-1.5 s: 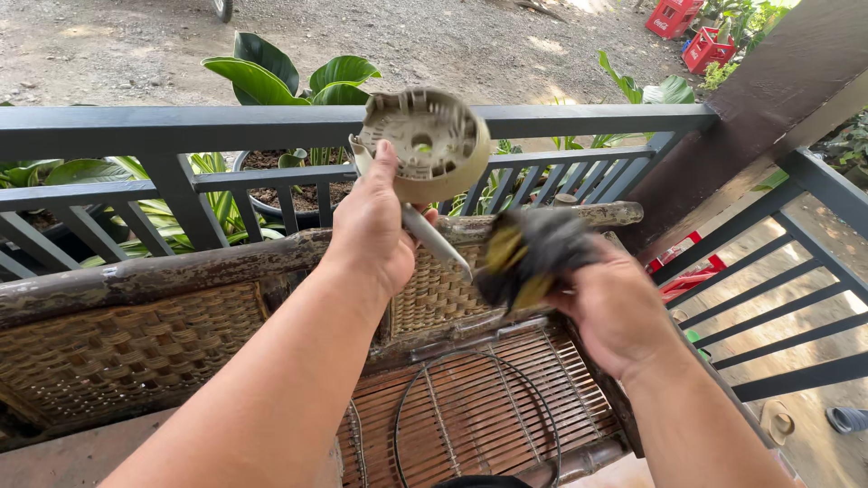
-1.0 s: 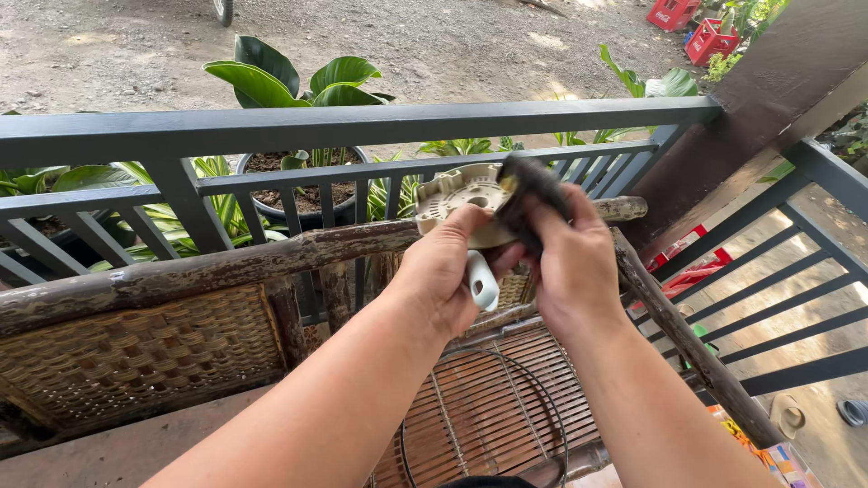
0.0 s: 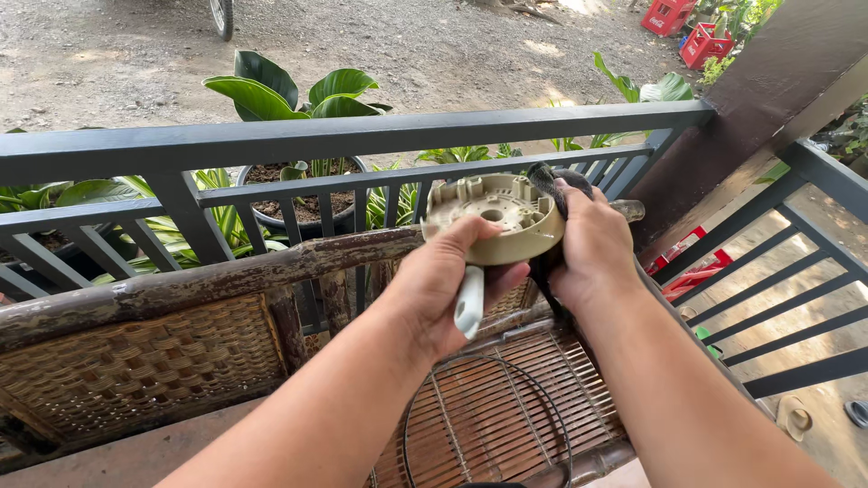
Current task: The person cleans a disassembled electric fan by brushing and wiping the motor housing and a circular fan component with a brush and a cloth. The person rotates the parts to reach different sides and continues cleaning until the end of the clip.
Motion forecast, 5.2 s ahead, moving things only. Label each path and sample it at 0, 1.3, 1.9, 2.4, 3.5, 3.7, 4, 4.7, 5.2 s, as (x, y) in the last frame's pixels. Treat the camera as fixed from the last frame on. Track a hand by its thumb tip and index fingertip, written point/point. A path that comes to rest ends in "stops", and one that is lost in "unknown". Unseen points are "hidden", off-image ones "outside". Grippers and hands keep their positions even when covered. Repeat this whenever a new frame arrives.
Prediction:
round beige plastic fan motor cover: (492, 218) (507, 246) (523, 230) hidden (501, 210) (491, 238) (507, 255) (482, 195) (481, 177)
dark grey and yellow cloth: (559, 190) (535, 189) (556, 186) (497, 219) (567, 192) (510, 215) (526, 223) (543, 233) (547, 279)
light grey handled brush: (471, 291) (400, 327) (473, 217) (456, 192) (453, 190) (468, 301) (463, 277) (462, 277) (448, 286)
left hand: (493, 225)/(501, 234) (497, 293)/(483, 271) (500, 286)/(489, 269) (509, 278)/(481, 261) (509, 244)/(489, 206) (508, 226)/(498, 199) (486, 173)/(507, 229) (461, 197)/(482, 205) (464, 196)/(470, 207)
right hand: (568, 182)/(560, 174) (556, 176)/(538, 176) (561, 179)/(557, 173) (519, 215)/(508, 197) (604, 133)/(592, 135) (520, 192)/(506, 189) (541, 191)/(524, 177) (563, 207)/(560, 191) (551, 230)/(550, 219)

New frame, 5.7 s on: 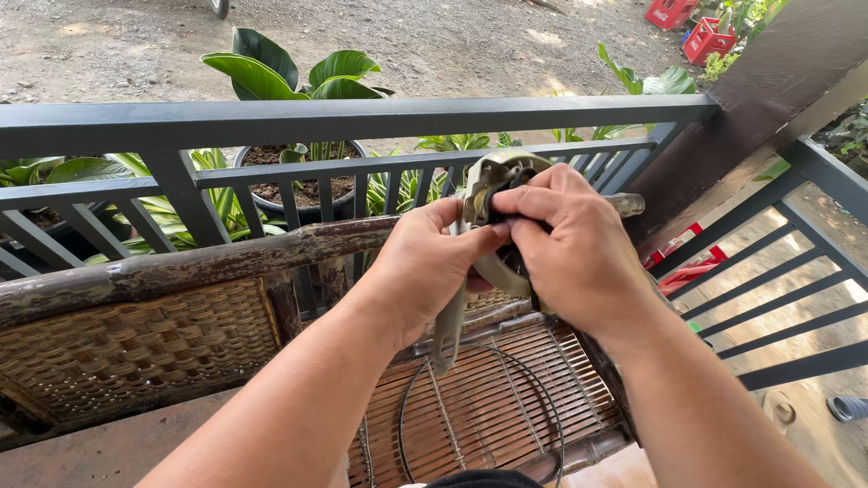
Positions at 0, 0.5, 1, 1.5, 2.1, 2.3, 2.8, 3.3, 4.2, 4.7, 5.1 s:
round beige plastic fan motor cover: (496, 217) (495, 218) (496, 220) (497, 212) (488, 208) (497, 231) (504, 229) (503, 210) (494, 221) (524, 199) (533, 203)
dark grey and yellow cloth: (521, 244) (514, 204) (522, 244) (524, 270) (506, 282) (515, 274) (520, 278) (504, 295) (578, 268) (509, 310) (564, 251)
light grey handled brush: (452, 301) (438, 321) (437, 310) (430, 314) (451, 181) (467, 187) (473, 186) (466, 173) (452, 171) (479, 140) (499, 137)
left hand: (508, 222)/(508, 220) (506, 223)/(505, 222) (512, 239)/(503, 224) (503, 244)/(498, 223) (497, 246)/(489, 221) (506, 255)/(495, 227) (508, 265)/(498, 235) (507, 247)/(500, 218) (496, 251)/(489, 222) (533, 228)/(517, 182) (534, 232)/(526, 195)
right hand: (510, 217)/(496, 200) (519, 212)/(505, 182) (529, 215)/(515, 191) (525, 223)/(505, 216) (503, 223)/(497, 210) (508, 195)/(517, 197) (518, 199)/(534, 196) (512, 211)/(534, 190) (637, 174)/(642, 162) (568, 203)/(565, 196) (631, 151)/(641, 136)

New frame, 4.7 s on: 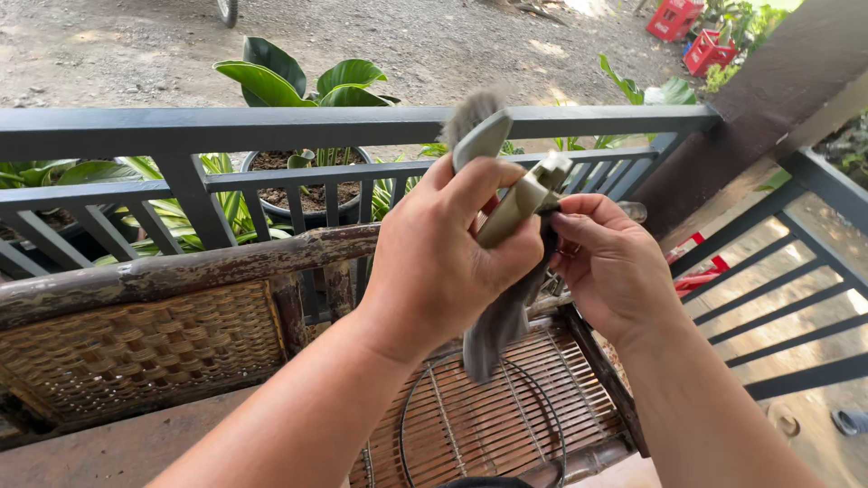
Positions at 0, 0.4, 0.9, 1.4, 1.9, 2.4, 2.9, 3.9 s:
round beige plastic fan motor cover: (522, 201) (532, 205) (536, 217) (482, 210) (507, 221) (523, 231) (476, 216) (438, 227)
dark grey and yellow cloth: (507, 312) (562, 253) (588, 258) (586, 244) (503, 330) (508, 342) (555, 314) (574, 296)
light grey handled brush: (479, 142) (498, 140) (497, 153) (412, 271) (414, 281) (425, 266) (412, 236) (530, 184)
left hand: (532, 229)/(516, 184) (532, 234)/(524, 197) (530, 242)/(522, 208) (418, 190)/(426, 194) (425, 207)/(432, 223) (436, 181)/(458, 220) (458, 186)/(456, 180) (423, 205)/(418, 184)
right hand: (567, 206)/(563, 199) (628, 155)/(637, 140) (649, 170)/(658, 159) (614, 205)/(598, 200) (588, 184)/(551, 184) (611, 189)/(575, 194) (540, 242)/(525, 239) (567, 222)/(538, 234)

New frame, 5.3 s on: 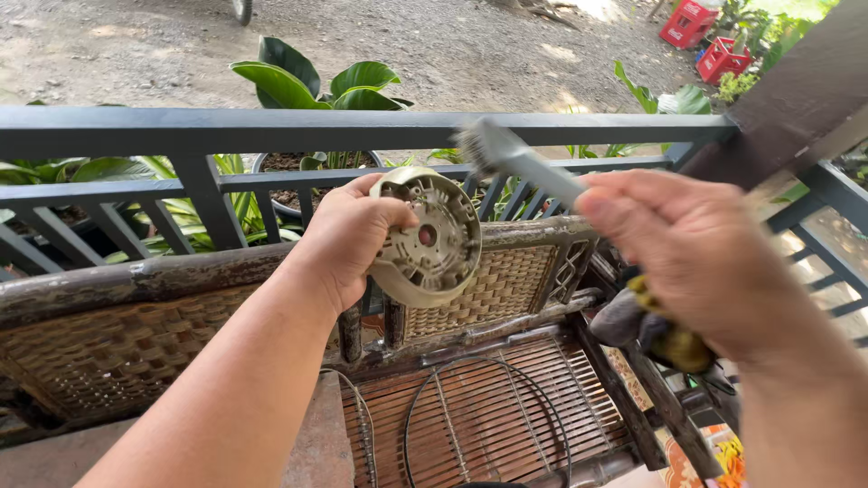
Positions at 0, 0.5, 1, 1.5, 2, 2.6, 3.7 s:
round beige plastic fan motor cover: (426, 237) (436, 232) (441, 244) (419, 243) (474, 255) (459, 276) hidden
dark grey and yellow cloth: (651, 328) (495, 328) (497, 364) (527, 370) (567, 227) (452, 187) (469, 303)
light grey handled brush: (540, 174) (482, 224) (456, 235) (430, 258) (597, 114) (496, 167) (454, 191)
left hand: (410, 215)/(417, 181) (353, 157)/(405, 172) (361, 171)/(416, 192) (334, 173)/(394, 191) (528, 270)/(474, 199) (457, 185)/(468, 217) (433, 194)/(469, 221)
right hand: (607, 218)/(583, 216) (495, 248)/(503, 216) (466, 261)/(463, 246) (471, 276)/(457, 279) (610, 112)/(583, 129) (515, 213)/(507, 208) (457, 238)/(459, 229)

